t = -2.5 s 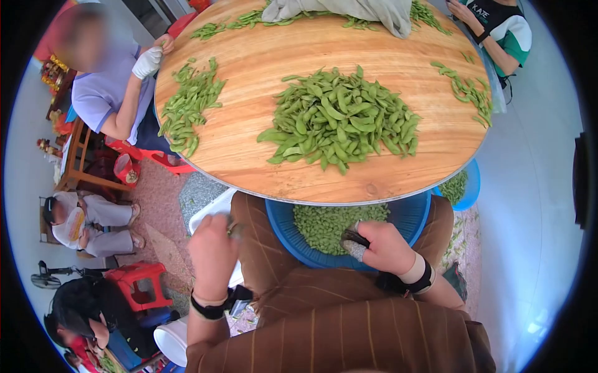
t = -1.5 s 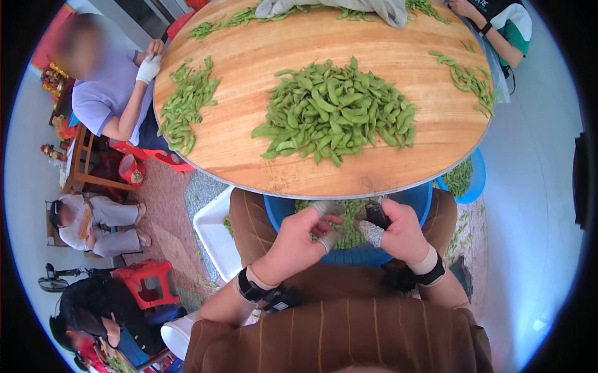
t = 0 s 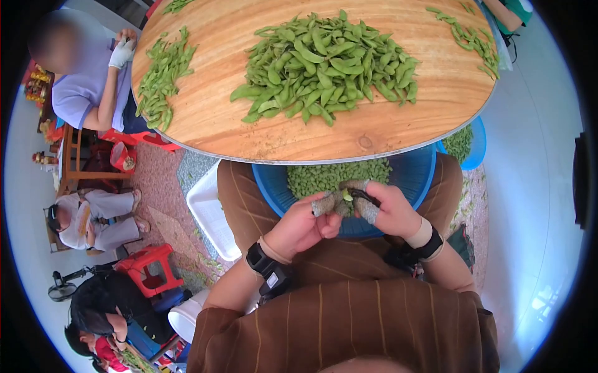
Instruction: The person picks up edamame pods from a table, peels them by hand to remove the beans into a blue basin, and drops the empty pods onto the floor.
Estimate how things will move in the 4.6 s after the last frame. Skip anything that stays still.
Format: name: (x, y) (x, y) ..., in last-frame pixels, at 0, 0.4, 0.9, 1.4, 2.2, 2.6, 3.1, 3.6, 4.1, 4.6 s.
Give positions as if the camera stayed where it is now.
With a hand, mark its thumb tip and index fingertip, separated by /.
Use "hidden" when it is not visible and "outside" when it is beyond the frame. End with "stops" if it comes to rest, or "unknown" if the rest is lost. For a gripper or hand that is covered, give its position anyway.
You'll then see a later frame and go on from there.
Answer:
small black peeling tool: (364, 196) (367, 182) (369, 180) (372, 181) (390, 179) (367, 91) (420, 125) (392, 152) (377, 187) (386, 179)
green edamame pod: (347, 196) hidden hidden hidden (225, 207) hidden hidden hidden hidden hidden
green edamame pod: hidden hidden hidden hidden hidden hidden (386, 139) (368, 145) (354, 187) (356, 174)
left hand: (332, 200)/(343, 206) (310, 169)/(319, 172) (331, 185)/(335, 201) (305, 159)/(304, 140) (224, 206)/(226, 211) (217, 193)/(210, 184) (347, 162)/(365, 141) (349, 165)/(363, 145) (351, 196)/(340, 188) (353, 190)/(355, 188)
right hand: (356, 203)/(344, 186) (352, 195)/(353, 193) (358, 190)/(363, 191) (363, 185)/(371, 191) (378, 187)/(385, 182) (364, 103)/(373, 90) (398, 136)/(395, 126) (391, 170)/(371, 135) (371, 198)/(354, 186) (373, 191)/(368, 175)

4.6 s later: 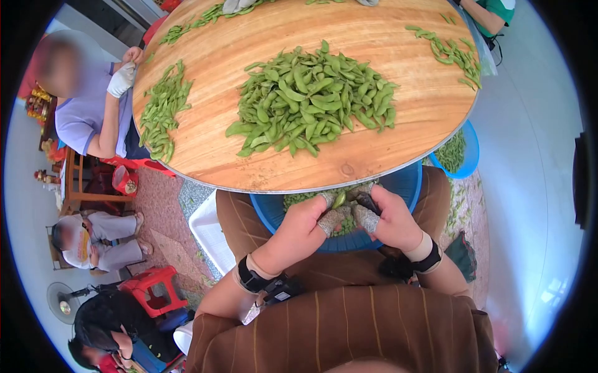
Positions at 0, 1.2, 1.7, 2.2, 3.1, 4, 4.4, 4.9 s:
small black peeling tool: (367, 201) (353, 209) (350, 213) (352, 197) (358, 203) hidden hidden (340, 214)
green edamame pod: (339, 199) (338, 218) (336, 224) (274, 212) hidden hidden hidden hidden
green edamame pod: hidden hidden hidden hidden (342, 198) (340, 212) (335, 214) (330, 225)
left hand: (337, 213)/(340, 211) (335, 231)/(337, 230) (330, 232)/(331, 230) (269, 229)/(275, 238) (315, 212)/(327, 206) (334, 230)/(335, 223) (320, 226)/(322, 222) (316, 235)/(328, 235)
right hand: (355, 213)/(351, 198) (349, 220)/(349, 205) (341, 224)/(349, 213) (335, 207)/(347, 198) (348, 210)/(344, 191) (350, 219)/(332, 213) (349, 220)/(333, 211) (339, 230)/(348, 218)

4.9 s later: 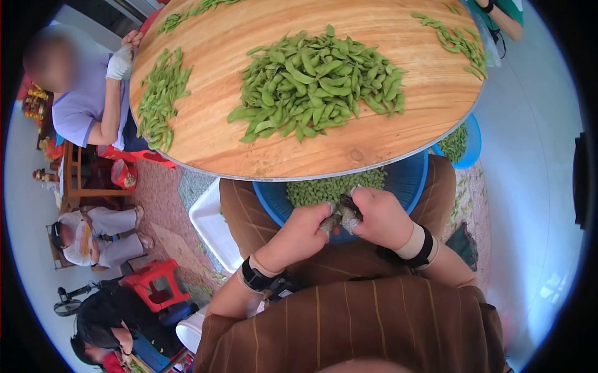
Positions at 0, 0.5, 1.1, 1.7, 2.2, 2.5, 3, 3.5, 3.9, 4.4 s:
small black peeling tool: (349, 202) (351, 199) (358, 197) (352, 196) (359, 205) (353, 210) (334, 215) (363, 190) (372, 181) (370, 199)
green edamame pod: (336, 214) (339, 212) (344, 211) (339, 210) (328, 212) (320, 214) (239, 222) stops
left hand: (324, 225)/(335, 224) (320, 225)/(330, 224) (337, 217)/(335, 215) (327, 219)/(334, 219) (341, 227)/(344, 222) (300, 227)/(306, 227) (272, 168)/(267, 153) (309, 164)/(307, 141) (332, 202)/(340, 186) (332, 204)/(341, 192)
right hand: (347, 219)/(357, 206) (350, 212)/(355, 202) (351, 210)/(360, 199) (355, 209)/(356, 192) (347, 217)/(357, 217) (343, 223)/(348, 214) (333, 225)/(342, 218) (350, 202)/(353, 197) (357, 194)/(357, 175) (367, 215)/(349, 190)

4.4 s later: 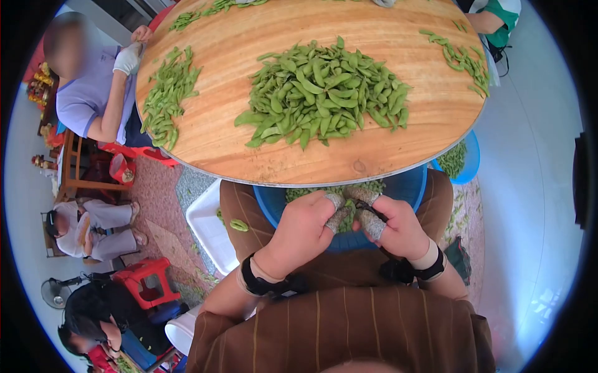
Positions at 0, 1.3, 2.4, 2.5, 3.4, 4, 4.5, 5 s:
small black peeling tool: (370, 209) (346, 215) (366, 190) (370, 188) (364, 209) stops
green edamame pod: hidden hidden (346, 193) (353, 190) (349, 211) stops
left hand: (333, 212)/(342, 201) (223, 244)/(218, 245) (329, 212)/(332, 206) (335, 214)/(339, 207) (339, 225)/(346, 216) (330, 224)/(334, 215) (329, 221)/(330, 214) (339, 221)/(344, 228)
right hand: (366, 224)/(350, 199) (348, 219)/(343, 210) (353, 202)/(351, 203) (359, 197)/(355, 198) (363, 217)/(343, 205) (359, 219)/(346, 203) (360, 220)/(352, 218) (360, 221)/(348, 215)

